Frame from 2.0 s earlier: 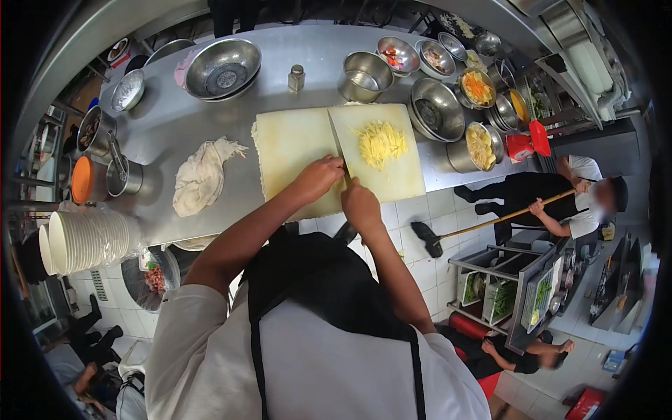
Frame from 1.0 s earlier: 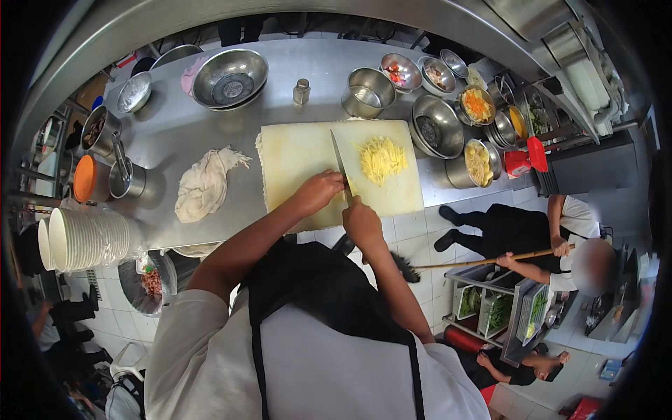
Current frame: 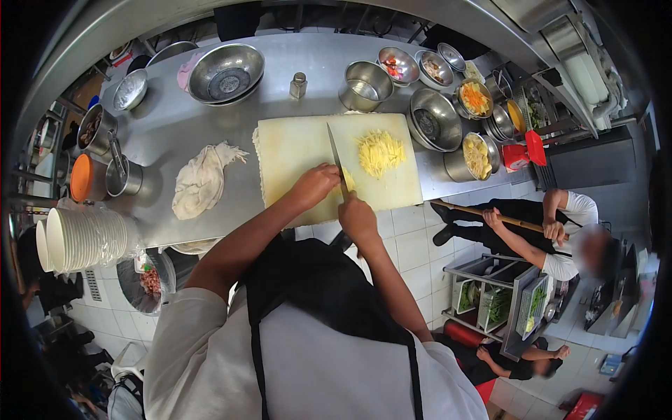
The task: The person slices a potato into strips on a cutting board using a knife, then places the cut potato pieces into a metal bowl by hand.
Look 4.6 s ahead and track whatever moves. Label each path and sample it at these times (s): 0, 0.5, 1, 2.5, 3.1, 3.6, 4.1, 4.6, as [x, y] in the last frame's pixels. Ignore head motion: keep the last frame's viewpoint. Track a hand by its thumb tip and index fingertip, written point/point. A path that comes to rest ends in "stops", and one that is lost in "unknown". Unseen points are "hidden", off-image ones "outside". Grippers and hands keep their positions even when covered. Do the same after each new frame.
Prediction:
right hand: [343, 201]/[349, 200] [343, 196]/[348, 195] [340, 198]/[346, 198] [337, 201]/[344, 200] [338, 198]/[344, 199] [334, 190]/[341, 189] [334, 198]/[342, 198] [332, 187]/[340, 188]

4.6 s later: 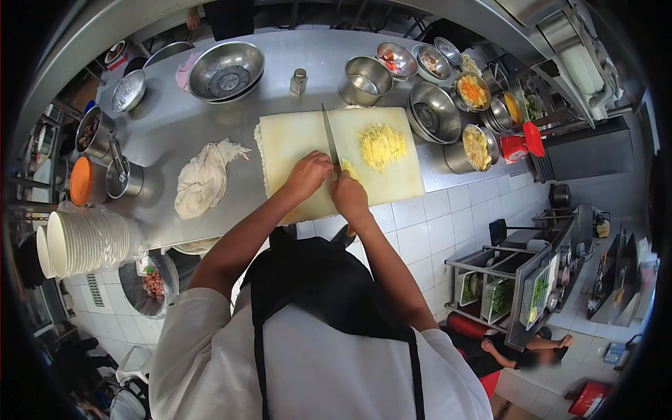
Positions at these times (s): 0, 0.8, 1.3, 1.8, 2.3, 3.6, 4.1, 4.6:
chef's knife with yellow handle: [334, 154] [337, 164] [337, 162] [337, 156] [336, 160] [352, 175] [343, 185] [353, 181]
left hand: [327, 174]/[329, 171] [331, 177]/[332, 179] [331, 179]/[332, 178] [330, 180]/[329, 180] [331, 179]/[330, 180] [326, 164]/[328, 162] [315, 168]/[317, 163] [325, 163]/[325, 162]
right hand: [336, 181]/[343, 182] [342, 196]/[349, 196] [342, 195]/[349, 196] [340, 183]/[349, 184] [340, 193]/[347, 194] [354, 210]/[361, 211] [353, 219]/[361, 217] [361, 216]/[369, 217]

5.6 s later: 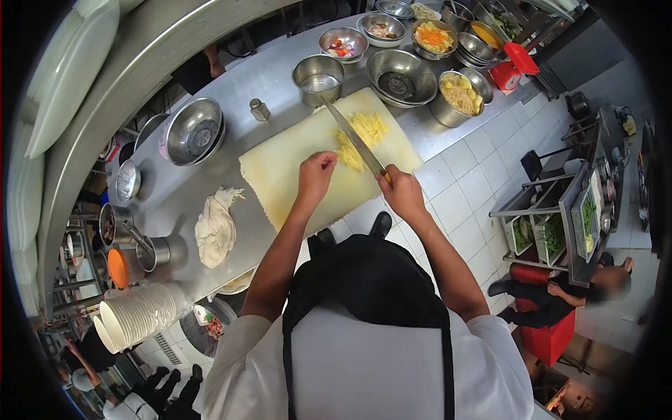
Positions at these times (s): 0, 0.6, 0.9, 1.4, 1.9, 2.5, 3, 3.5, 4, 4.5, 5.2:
chef's knife with yellow handle: [361, 148] [346, 177] [342, 173] [337, 180] [336, 180] [327, 170] [328, 165] [330, 173] [326, 171] [337, 181] [352, 155]
left hand: [334, 162]/[335, 157] [328, 183]/[324, 185] [334, 185]/[331, 192] [331, 187]/[329, 182] [330, 186]/[330, 182] [329, 187]/[329, 183] [328, 187]/[328, 185] [329, 187]/[329, 185] [330, 187]/[330, 185] [318, 183]/[319, 173] [371, 178]/[385, 158]
right hand: [380, 177]/[389, 178] [367, 206]/[376, 203] [361, 202]/[370, 199] [356, 208]/[365, 204] [355, 207]/[362, 207] [342, 192]/[348, 191] [340, 185]/[345, 182] [346, 198]/[352, 196] [342, 196]/[348, 195] [358, 201]/[365, 198] [385, 175]/[391, 165]

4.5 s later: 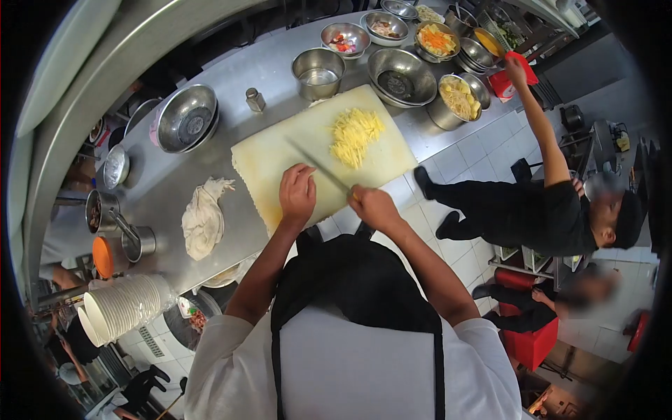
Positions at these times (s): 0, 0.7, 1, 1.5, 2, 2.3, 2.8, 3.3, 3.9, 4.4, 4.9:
chef's knife with yellow handle: [331, 176] [349, 151] [386, 161] [416, 165] [379, 165] [375, 171] [389, 180] [397, 178] [392, 179] [395, 180] [393, 171]
left hand: [311, 178]/[313, 168] [366, 176]/[381, 157] [352, 162]/[367, 143] [320, 145]/[322, 122] [292, 159]/[293, 149] [320, 159]/[322, 149] [337, 154]/[338, 147] [345, 161]/[345, 155] [341, 135]/[340, 134] [343, 134]/[341, 132] [337, 129]/[339, 122]
right hand: [351, 199]/[358, 195] [380, 174]/[387, 164] [410, 176]/[415, 170] [440, 199]/[447, 193] [404, 185]/[411, 180] [401, 192]/[409, 187] [411, 200]/[417, 193] [418, 197]/[423, 189] [417, 203]/[422, 193] [425, 205]/[430, 197] [418, 188]/[420, 179]

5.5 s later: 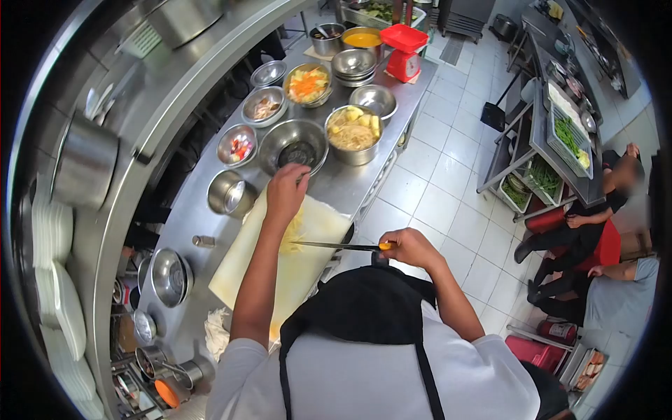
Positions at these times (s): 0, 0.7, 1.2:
chef's knife with yellow handle: [352, 247] [392, 223] [385, 213]
peeled potato chunk: [354, 113] [359, 108] [340, 102]
left hand: [305, 176]/[307, 169] [358, 116]/[346, 112] [330, 103]/[335, 100]
right hand: [382, 256]/[383, 246] [420, 235]/[421, 226] [415, 218]/[415, 211]

